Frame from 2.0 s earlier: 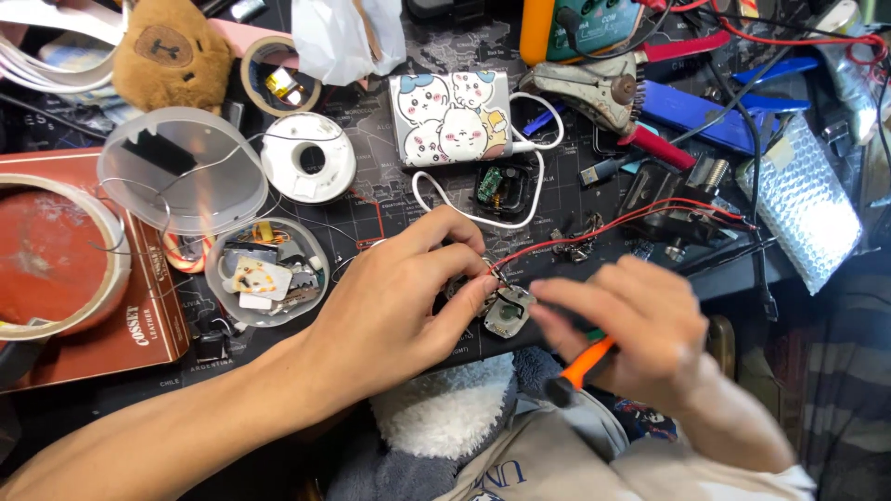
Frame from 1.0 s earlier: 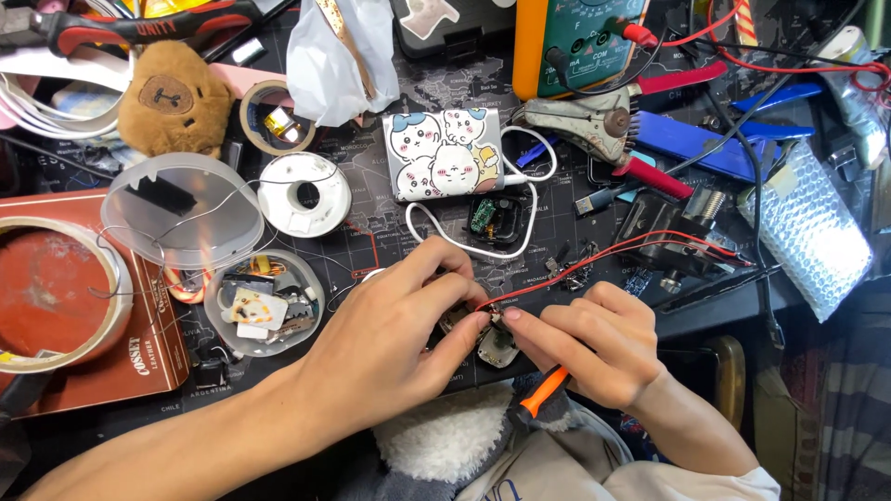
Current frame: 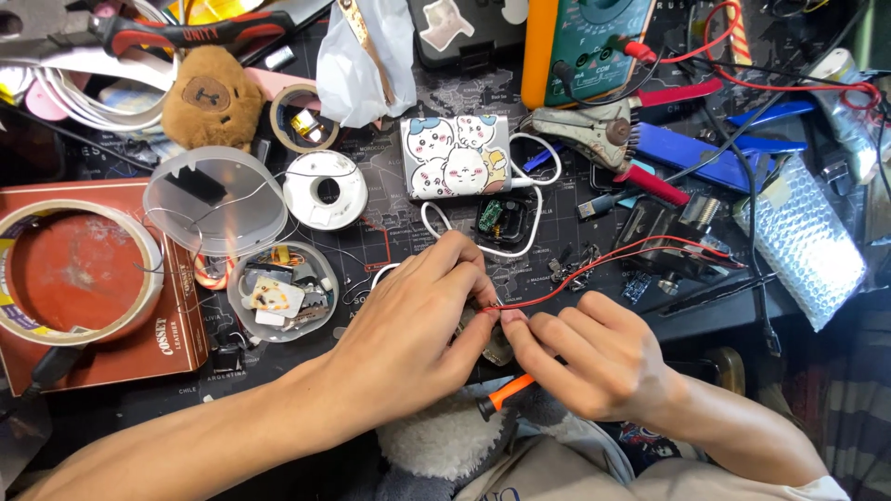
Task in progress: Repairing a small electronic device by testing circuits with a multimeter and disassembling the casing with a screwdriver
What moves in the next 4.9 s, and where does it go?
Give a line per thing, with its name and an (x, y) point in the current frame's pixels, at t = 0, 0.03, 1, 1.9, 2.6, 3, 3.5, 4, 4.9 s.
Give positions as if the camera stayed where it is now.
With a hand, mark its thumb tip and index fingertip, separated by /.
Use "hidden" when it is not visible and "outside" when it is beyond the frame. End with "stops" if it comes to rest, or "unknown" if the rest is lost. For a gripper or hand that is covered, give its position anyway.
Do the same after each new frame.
orange and black screwdriver: (518, 385) (516, 385) (622, 392) (636, 363) (641, 363) (640, 358) (638, 356) (637, 355) (646, 349)
small opened grey electronic device: (493, 342) (494, 342) (514, 328) (522, 323) stops
left hand: (491, 311)/(480, 312) (490, 311)/(479, 312) (496, 308)/(500, 294) stops
right hand: (520, 334)/(513, 317) (520, 335)/(513, 317) (572, 341)/(566, 325) (574, 339)/(574, 323) (576, 336)/(575, 317) (577, 333)/(574, 315) (573, 330)/(575, 312) (574, 327)/(574, 309) (597, 335)/(606, 314)

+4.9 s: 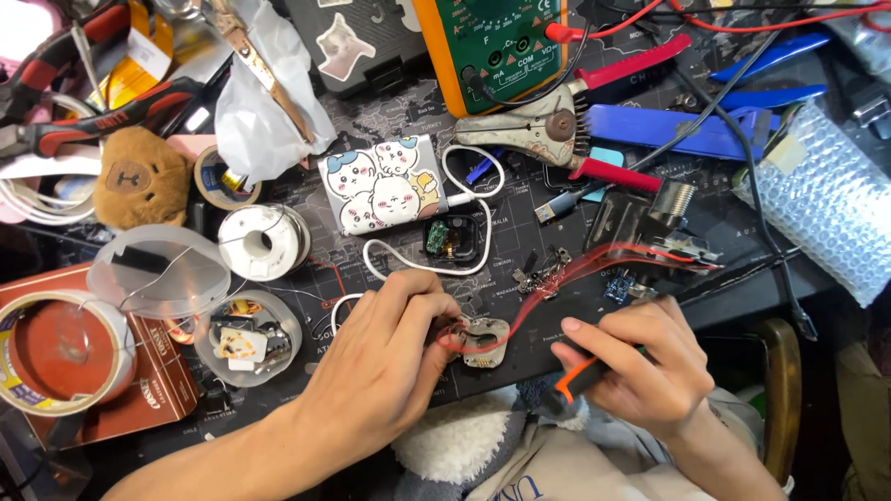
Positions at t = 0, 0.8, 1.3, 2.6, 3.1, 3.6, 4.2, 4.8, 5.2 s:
orange and black screwdriver: (585, 374) (581, 369) (566, 366) (557, 346) (547, 331) (547, 344) stops
small opened grey electronic device: (473, 340) (458, 337) (456, 336) (460, 321) (457, 327) (456, 331) (464, 350) (451, 341) (450, 341)
thin red wire pair: (571, 271) (554, 247) (547, 252) stops
left hand: (448, 341)/(451, 313) (436, 363)/(449, 313) (464, 384)/(443, 322) (471, 365)/(439, 359) (469, 370)/(454, 309) (464, 374)/(447, 318) (453, 376)/(454, 334) (444, 375)/(432, 321) (454, 377)/(437, 316)
right hand: (557, 348)/(566, 324) (577, 327)/(571, 328) (592, 319)/(562, 320) (563, 357)/(556, 312) (573, 345)/(559, 317) outside outside outside (501, 348)/(510, 334)

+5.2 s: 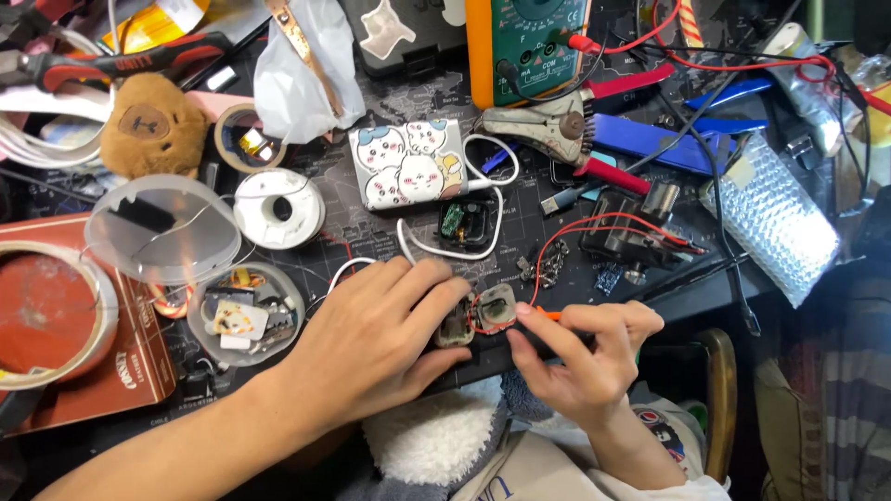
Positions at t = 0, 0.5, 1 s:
left hand: (473, 351)/(462, 289) (478, 353)/(463, 292) (487, 364)/(465, 289)
right hand: (513, 326)/(523, 312) (524, 321)/(515, 320) (520, 330)/(509, 324)

